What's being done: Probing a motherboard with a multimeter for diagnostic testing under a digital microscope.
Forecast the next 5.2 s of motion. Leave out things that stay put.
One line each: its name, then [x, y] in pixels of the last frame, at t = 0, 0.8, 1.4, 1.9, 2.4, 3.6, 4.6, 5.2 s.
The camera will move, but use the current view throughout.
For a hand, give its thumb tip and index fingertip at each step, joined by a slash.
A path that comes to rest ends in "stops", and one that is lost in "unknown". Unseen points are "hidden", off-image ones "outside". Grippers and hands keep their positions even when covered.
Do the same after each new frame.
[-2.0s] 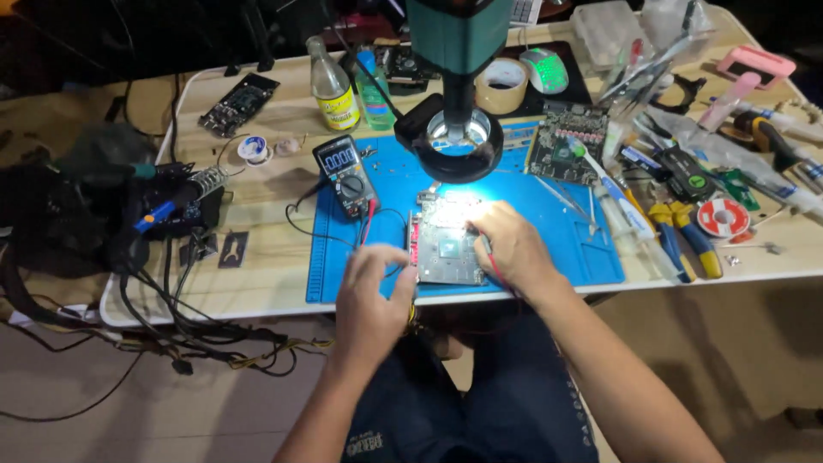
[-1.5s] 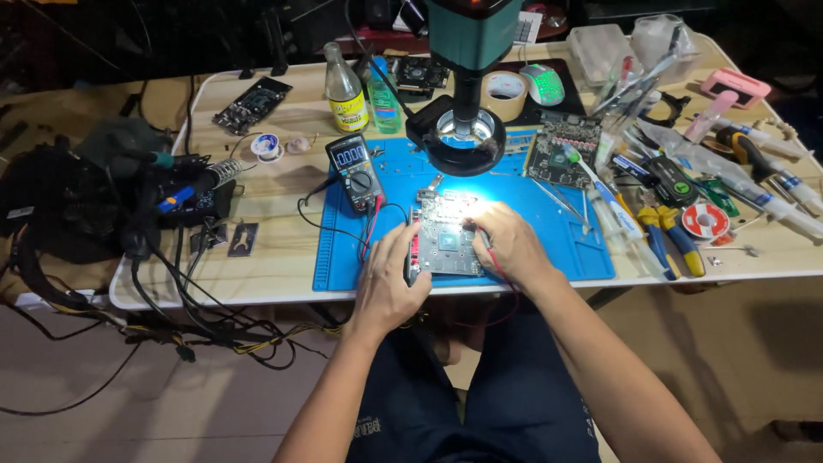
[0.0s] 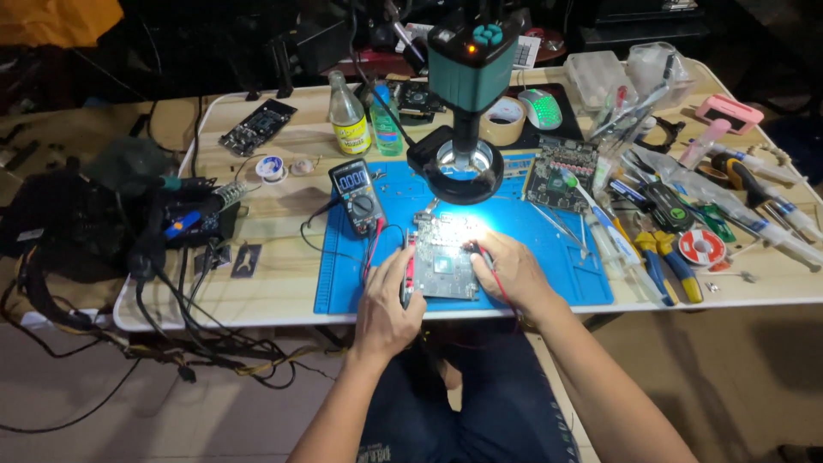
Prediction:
red multimeter probe: [484, 256] [486, 242] [481, 245] [481, 243] [481, 244] [497, 238] [504, 227] [502, 229]
right hand: [476, 257]/[472, 247] [477, 241]/[467, 235] [475, 243]/[472, 241] [472, 243]/[463, 231] [474, 243]/[470, 239] [481, 234]/[481, 240] [481, 222]/[476, 231] [480, 224]/[480, 237]

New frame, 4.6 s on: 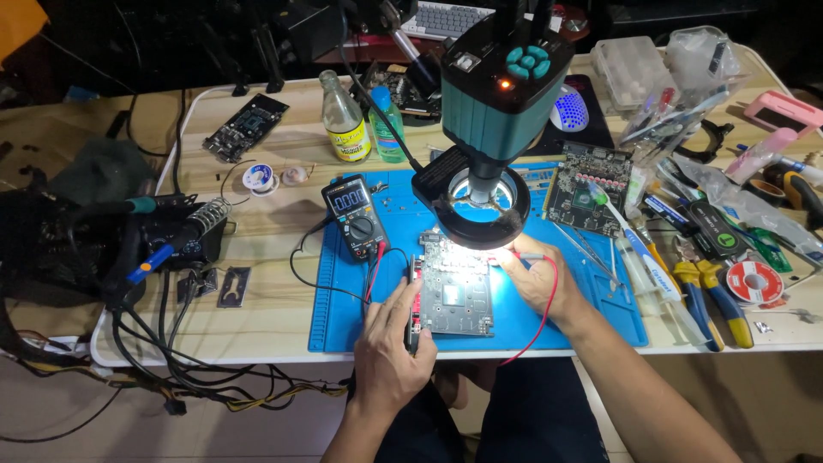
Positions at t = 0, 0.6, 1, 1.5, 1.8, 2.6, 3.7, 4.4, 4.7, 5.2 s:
left hand: [425, 332]/[418, 282] [424, 333]/[418, 283] [427, 333]/[421, 280] [440, 335]/[410, 274] [371, 246]/[356, 238] [370, 228]/[351, 229] [363, 230]/[352, 235] [427, 266]/[400, 265] [433, 270]/[402, 270] [433, 270]/[404, 270]
right hand: [499, 250]/[494, 259] [498, 252]/[498, 266] [492, 251]/[495, 264] [494, 262]/[503, 262] [496, 262]/[506, 259] [492, 259]/[499, 260] [490, 263]/[495, 263] [497, 263]/[504, 265] stops

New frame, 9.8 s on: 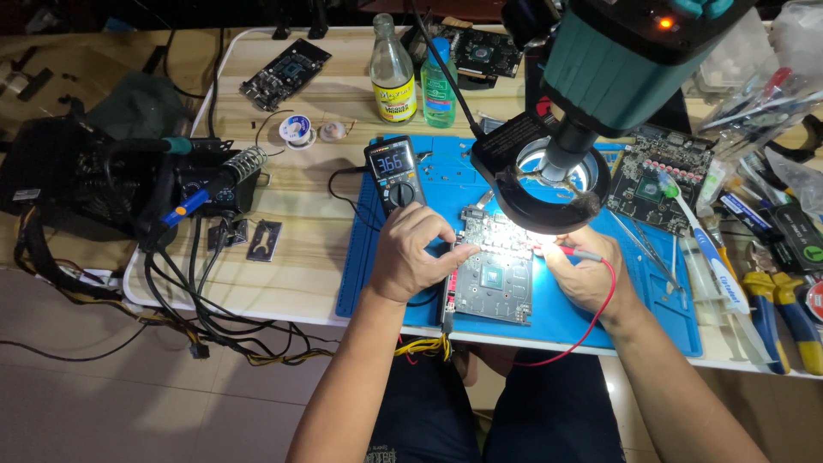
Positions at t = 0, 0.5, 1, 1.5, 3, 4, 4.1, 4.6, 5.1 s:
red multimeter probe: [579, 253] [580, 254] [579, 253] [577, 252] [580, 255] [577, 254] [578, 254] [585, 234] hidden
right hand: [551, 248]/[557, 254] [549, 249]/[555, 251] [550, 249]/[557, 254] [550, 248]/[556, 253] [552, 250]/[557, 255] [550, 250]/[554, 253] [550, 249]/[553, 253] [540, 232]/[538, 226] unknown

